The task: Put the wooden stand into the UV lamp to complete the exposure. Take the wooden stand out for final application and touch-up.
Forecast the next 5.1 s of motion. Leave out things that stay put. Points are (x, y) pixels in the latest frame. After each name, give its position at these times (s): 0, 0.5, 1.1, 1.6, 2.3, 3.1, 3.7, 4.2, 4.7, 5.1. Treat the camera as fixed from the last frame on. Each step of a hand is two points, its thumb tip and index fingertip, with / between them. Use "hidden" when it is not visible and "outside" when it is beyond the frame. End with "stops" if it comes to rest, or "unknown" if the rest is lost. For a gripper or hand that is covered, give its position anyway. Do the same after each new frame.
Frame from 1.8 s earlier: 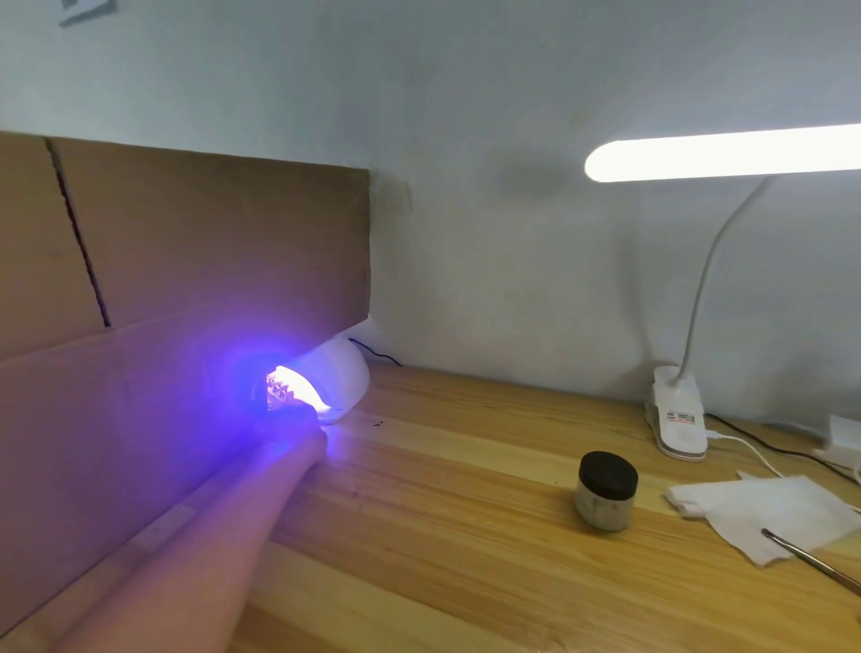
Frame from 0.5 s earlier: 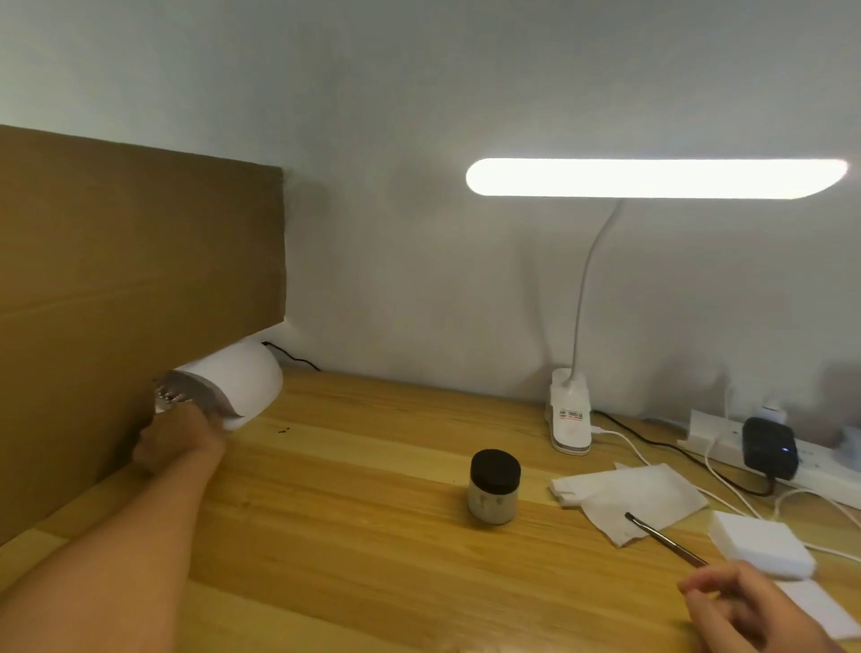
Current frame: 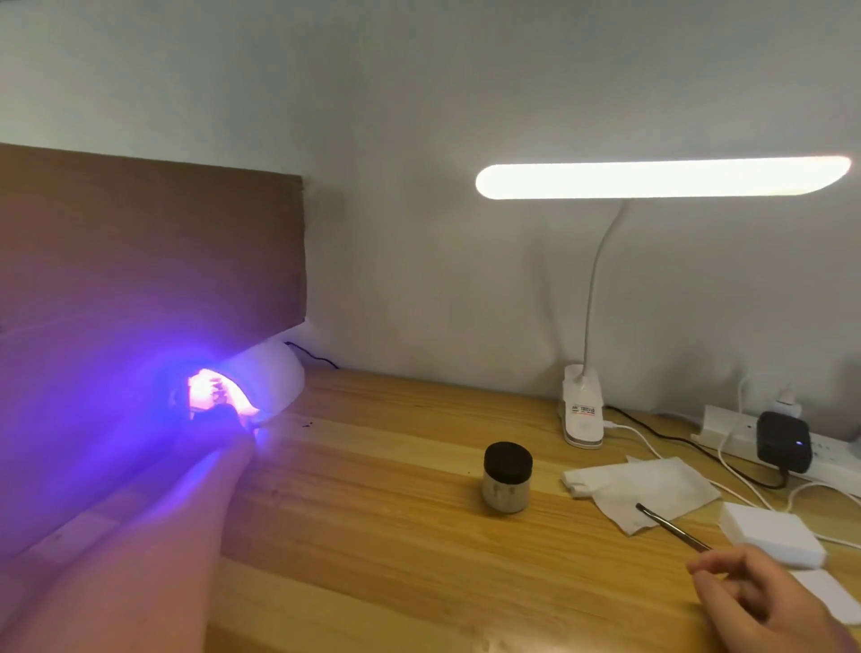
wooden nail stand: (214, 429) (228, 472) outside (657, 598) stops
brown-handled nail brush: (706, 549) (717, 557) (714, 558) (702, 549) (730, 564) (744, 528) (709, 594) (728, 598) (724, 590) (805, 549)
small frosted jar: (506, 490) (506, 490) (506, 490) (506, 490) (506, 490) (540, 509) (611, 592) (632, 609) (621, 592) (629, 592)
black jar lid: (507, 460) (507, 460) (507, 460) (507, 460) (507, 460) (552, 477) (665, 599) (694, 610) (685, 596) (763, 540)
right hand: (679, 587)/(682, 589) (691, 583)/(688, 589) (686, 610)/(694, 564) (665, 586)/(691, 574) (730, 564)/(739, 550) (758, 552)/(716, 499) (627, 616)/(680, 561) (659, 607)/(705, 571) (651, 609)/(702, 563) (724, 539)/(783, 519)

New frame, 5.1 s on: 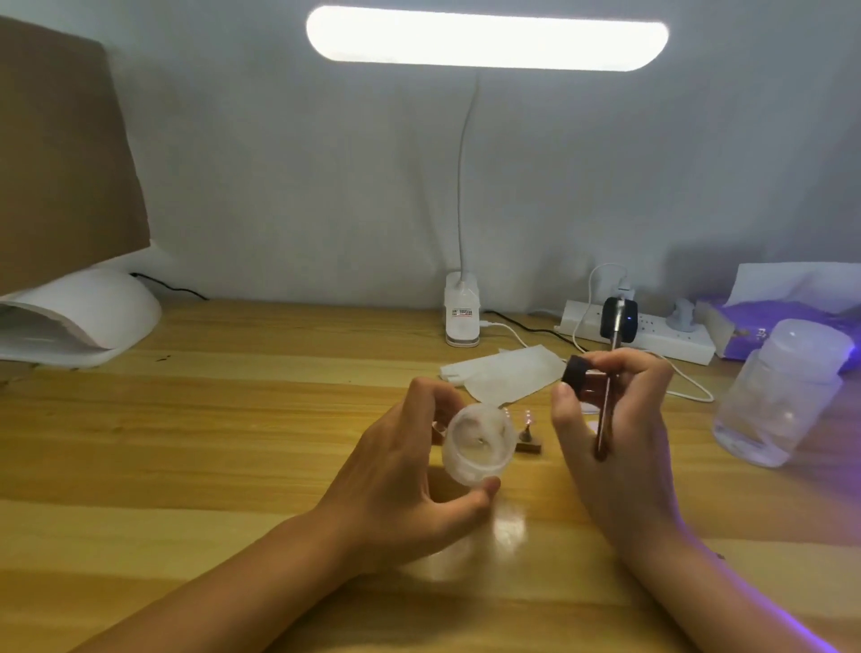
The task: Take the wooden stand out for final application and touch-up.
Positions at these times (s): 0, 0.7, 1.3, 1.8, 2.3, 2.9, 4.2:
wooden nail stand: (519, 444) (519, 444) (480, 438) (475, 466) (473, 468) (465, 465) (477, 438)
brown-handled nail brush: (609, 381) (593, 390) (570, 392) (535, 408) (526, 413) (528, 401) (554, 452)
small frosted jar: (478, 446) (375, 390) (412, 411) (429, 434) (427, 438) (409, 405) (438, 440)
black jar lid: (579, 378) (558, 403) (546, 406) stops
pink nail tip on metal holder: (527, 425) (527, 425) (528, 425) (495, 474) (479, 483) (418, 454) (458, 416)
left hand: (506, 491)/(469, 410) (412, 395)/(362, 370) (448, 422)/(408, 390) (458, 449)/(431, 412) (447, 444)/(434, 419) (420, 400)/(422, 387) (472, 477)/(427, 415)
right hand: (552, 387)/(596, 361) (568, 417)/(581, 373) (551, 429)/(551, 383) (516, 454)/(509, 405) (486, 474)/(498, 402) (473, 471)/(504, 399) (492, 446)/(490, 421)

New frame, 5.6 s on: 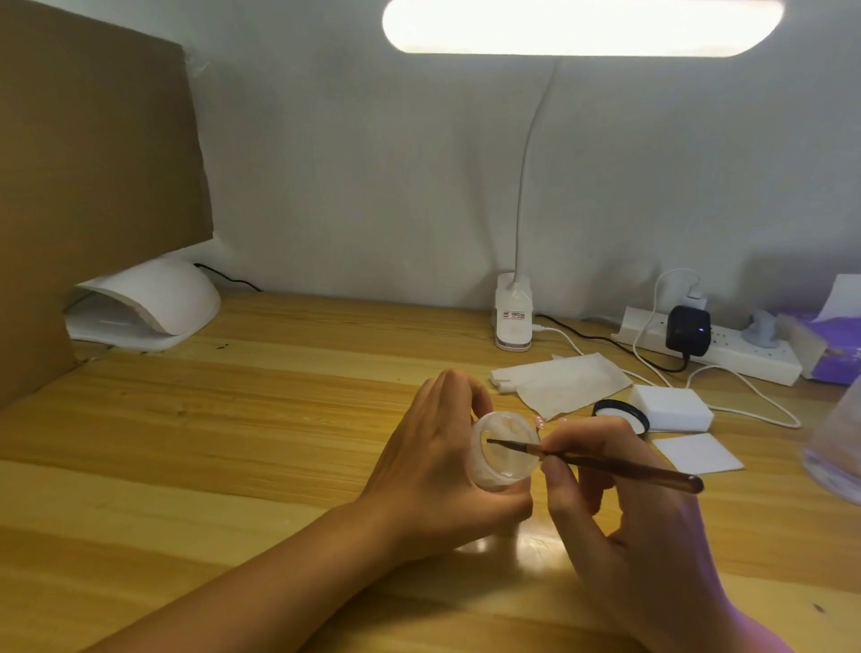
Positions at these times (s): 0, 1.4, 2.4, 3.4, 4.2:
brown-handled nail brush: (592, 462) (643, 450) (631, 453) (680, 471) (666, 475)
small frosted jar: (503, 450) (449, 401) (445, 392) stops
pink nail tip on metal holder: (517, 425) (517, 425) (514, 439) (524, 466) (524, 475)
left hand: (540, 491)/(495, 417) (478, 416)/(455, 367) (518, 460)/(519, 438) (529, 474)/(520, 470) (522, 482)/(528, 476)
right hand: (545, 466)/(544, 441) (598, 412)/(600, 435) (589, 414)/(559, 408) (564, 432)/(584, 440) (554, 437)/(569, 458)

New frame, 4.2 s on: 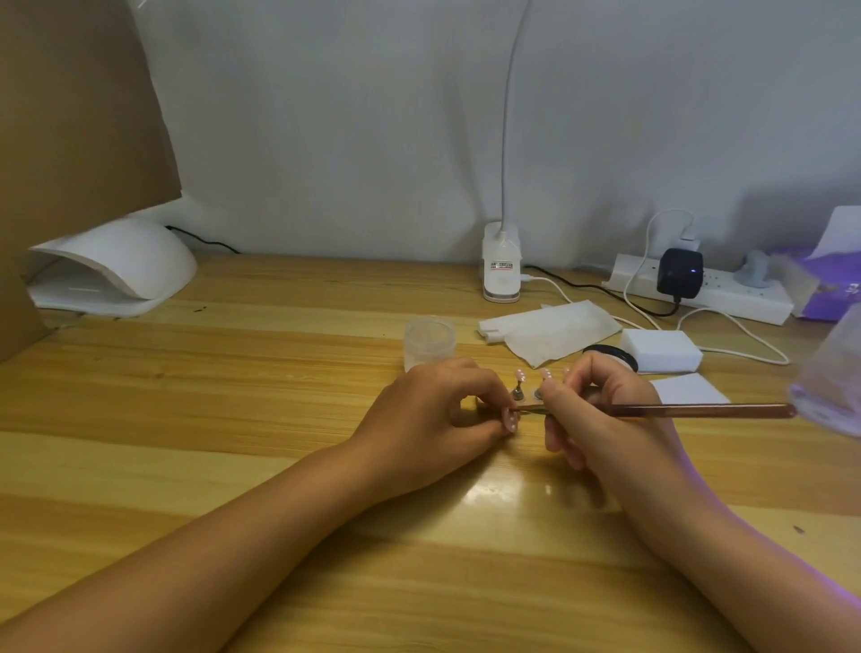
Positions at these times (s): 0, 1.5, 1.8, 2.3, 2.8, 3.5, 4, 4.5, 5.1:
brown-handled nail brush: (652, 411) (648, 416) (657, 411) (659, 411) (653, 410) (652, 415) (653, 388) (640, 402) (647, 402)
right hand: (539, 380)/(555, 400) (531, 406)/(551, 411) (539, 399)/(562, 413) (544, 368)/(557, 377) (538, 380)/(552, 402) (538, 396)/(555, 410) (559, 351)/(543, 383) (534, 373)/(551, 396) (541, 387)/(560, 404)

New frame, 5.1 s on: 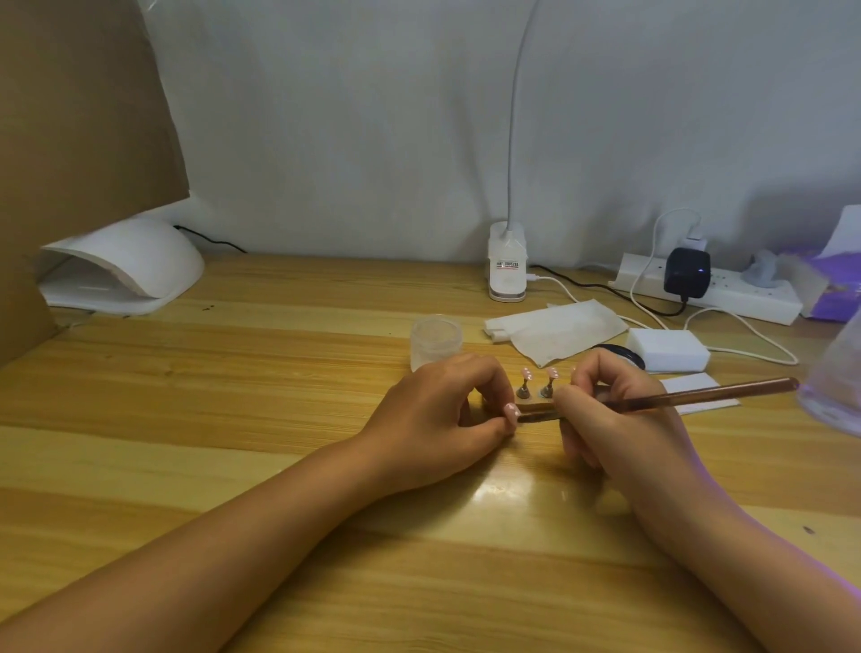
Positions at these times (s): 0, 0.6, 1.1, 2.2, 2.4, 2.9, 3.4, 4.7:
brown-handled nail brush: (655, 401) (660, 420) (654, 420) (659, 413) (667, 408) (657, 420) (666, 400) (664, 405)
right hand: (547, 386)/(567, 403) (535, 391)/(549, 395) (529, 409)/(544, 406) (532, 408)/(553, 404) (546, 384)/(561, 391) (533, 401)/(552, 403) (547, 371)/(565, 389) (552, 395)/(571, 408)

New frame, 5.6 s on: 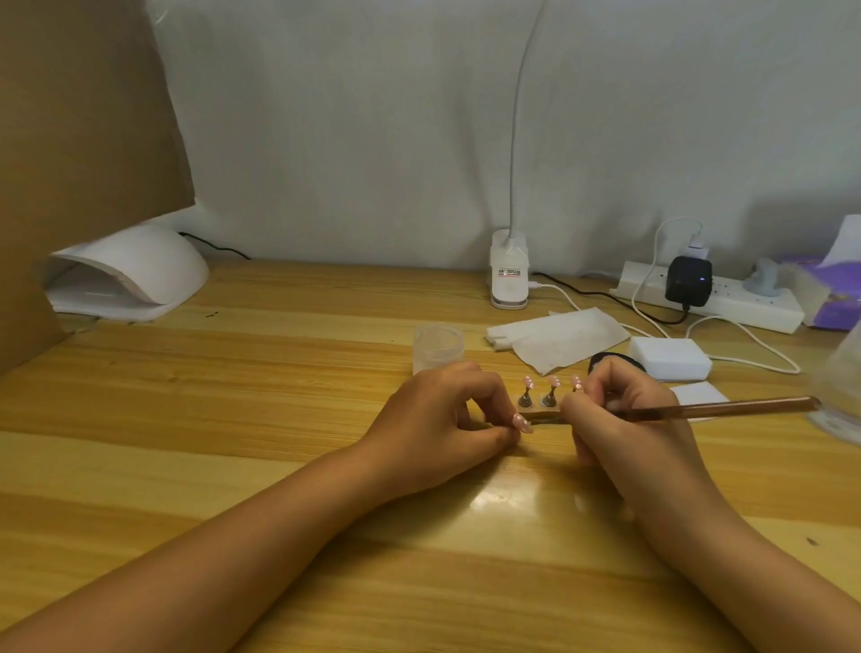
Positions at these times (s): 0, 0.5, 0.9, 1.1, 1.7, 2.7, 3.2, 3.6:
brown-handled nail brush: (670, 412) (660, 419) (682, 413) (673, 428) (660, 423) (662, 426) (655, 433) (659, 427)
right hand: (555, 395)/(577, 411) (547, 404)/(567, 412) (566, 373)/(579, 394) (563, 361)/(561, 374) (546, 383)/(562, 404) (540, 393)/(561, 411) (526, 414)/(551, 418) (535, 417)/(559, 422)

